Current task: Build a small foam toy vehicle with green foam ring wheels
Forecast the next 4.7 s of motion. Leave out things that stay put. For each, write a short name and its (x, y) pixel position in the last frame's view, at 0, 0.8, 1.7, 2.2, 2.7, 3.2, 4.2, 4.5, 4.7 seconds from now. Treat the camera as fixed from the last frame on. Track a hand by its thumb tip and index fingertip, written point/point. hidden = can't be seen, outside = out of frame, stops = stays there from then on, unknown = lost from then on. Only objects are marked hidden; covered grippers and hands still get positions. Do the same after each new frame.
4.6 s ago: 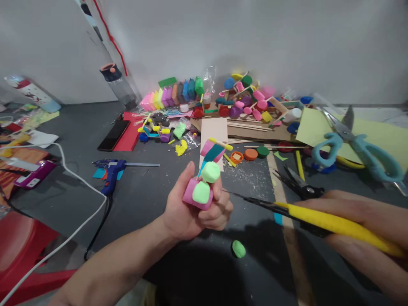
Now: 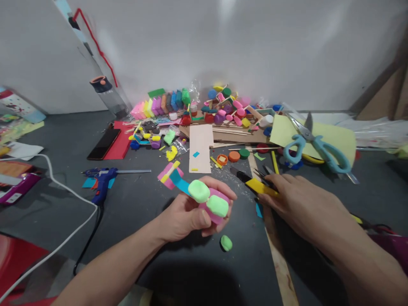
pink, blue and green toy vehicle: (194, 194) (209, 203) (200, 205) (200, 203) (206, 206) (212, 210) (219, 211) stops
yellow utility knife: (265, 190) (285, 204) stops
left hand: (207, 218)/(232, 198) (249, 245)/(238, 208) (226, 213)/(217, 209) (214, 212)/(213, 211) unknown
right hand: (265, 186)/(267, 186) (236, 215)/(237, 210) (235, 215)/(229, 206) (235, 215)/(225, 207) (250, 218)/(238, 210) (241, 214)/(237, 203) (250, 227)/(240, 209) (239, 228)/(233, 215) (243, 237)/(237, 216)

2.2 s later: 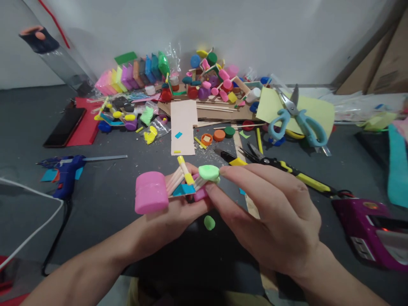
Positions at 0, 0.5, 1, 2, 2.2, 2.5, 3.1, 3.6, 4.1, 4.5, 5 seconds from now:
pink, blue and green toy vehicle: (180, 187) (186, 190) (193, 193) (201, 194) (200, 194) (201, 194) (199, 193) (201, 194) (186, 176) (179, 181) (203, 162)
right hand: (217, 197)/(206, 190) (234, 198)/(221, 192) (223, 195)/(219, 184) (233, 210)/(222, 191) (221, 213)/(214, 199) (224, 223)/(218, 199) (221, 234)/(212, 199) (215, 228)/(206, 199) (197, 214)/(205, 176) (202, 198)/(206, 176) (227, 169)/(226, 155)

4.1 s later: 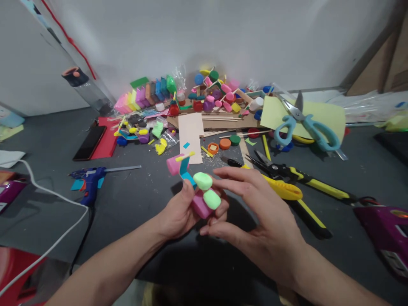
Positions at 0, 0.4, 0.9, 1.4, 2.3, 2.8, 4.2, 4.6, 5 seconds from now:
pink, blue and green toy vehicle: (194, 184) (187, 188) (209, 171) (203, 181) (211, 184) (211, 185) (203, 183) stops
left hand: (184, 173)/(220, 202) (211, 204)/(217, 188) (234, 212)/(223, 207) (208, 181)/(203, 164) (210, 180)/(209, 177) (209, 180)/(209, 178) (207, 181)/(206, 174) (206, 181)/(205, 178) (207, 183)/(199, 167)
right hand: (204, 219)/(211, 184) (209, 204)/(212, 184) (231, 177)/(230, 163) (218, 186)/(217, 173) (215, 188)/(214, 176) (214, 188)/(214, 176) (211, 185)/(210, 176) (212, 180)/(210, 181) (224, 175)/(220, 176)

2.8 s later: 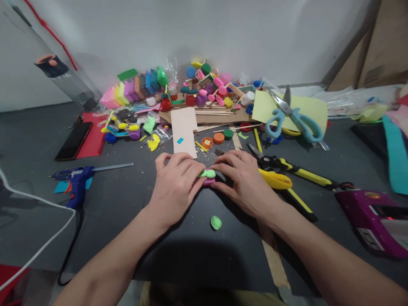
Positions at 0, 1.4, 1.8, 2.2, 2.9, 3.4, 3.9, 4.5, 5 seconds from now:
pink, blue and green toy vehicle: (207, 178) (199, 177) (200, 178) (199, 177) (188, 179) stops
small green foam clay lump: (215, 223) (215, 223) (215, 223) (215, 223) (211, 212) (216, 214) (223, 217) hidden hidden
left hand: (205, 174)/(204, 172) (203, 175)/(201, 168) (202, 175)/(200, 172) (203, 176)/(194, 161) (198, 180)/(201, 173) (233, 211)/(247, 242) unknown
right hand: (209, 182)/(209, 170) (207, 178)/(205, 170) (208, 174)/(206, 175) (219, 168)/(215, 169) (211, 218)/(211, 212) (224, 223)/(211, 205) (213, 250)/(199, 205) (195, 284)/(171, 225) (187, 284)/(163, 228)

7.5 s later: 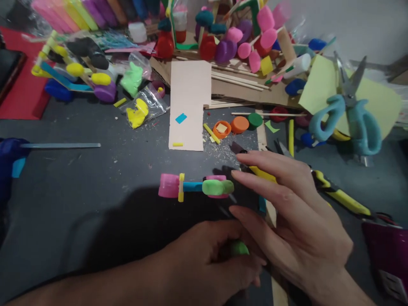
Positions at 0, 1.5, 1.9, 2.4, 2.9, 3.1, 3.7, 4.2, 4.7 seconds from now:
small green foam clay lump: (239, 249) (204, 242) hidden hidden hidden hidden hidden (215, 285) (211, 257)
left hand: (260, 266)/(262, 278) (242, 223)/(236, 249) (233, 200)/(213, 221) (234, 200)/(219, 224) (234, 204)/(226, 225) (235, 205)/(226, 226) (246, 235)/(242, 252) (201, 229)/(215, 209) (202, 225)/(195, 180)
right hand: (234, 199)/(233, 178) (218, 190)/(213, 181) (216, 190)/(213, 183) (220, 191)/(215, 178) (217, 192)/(211, 184) (217, 192)/(211, 181) (240, 194)/(232, 186) (234, 199)/(224, 188) (229, 199)/(222, 189)

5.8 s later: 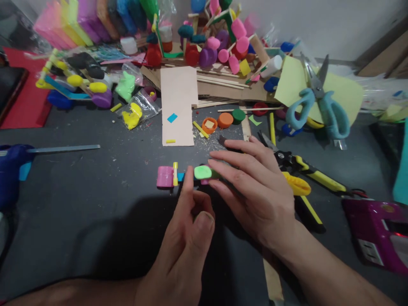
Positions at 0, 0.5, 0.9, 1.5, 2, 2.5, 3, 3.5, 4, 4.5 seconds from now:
left hand: (202, 202)/(192, 168) (206, 201)/(200, 172) (204, 200)/(200, 171) (202, 198)/(197, 171) (204, 203)/(199, 177) (207, 199)/(204, 175) (210, 197)/(201, 177) (209, 196)/(196, 166) (212, 196)/(193, 163) (212, 198)/(198, 167)
right hand: (212, 179)/(206, 168) (210, 176)/(206, 169) (204, 174)/(202, 166) stops

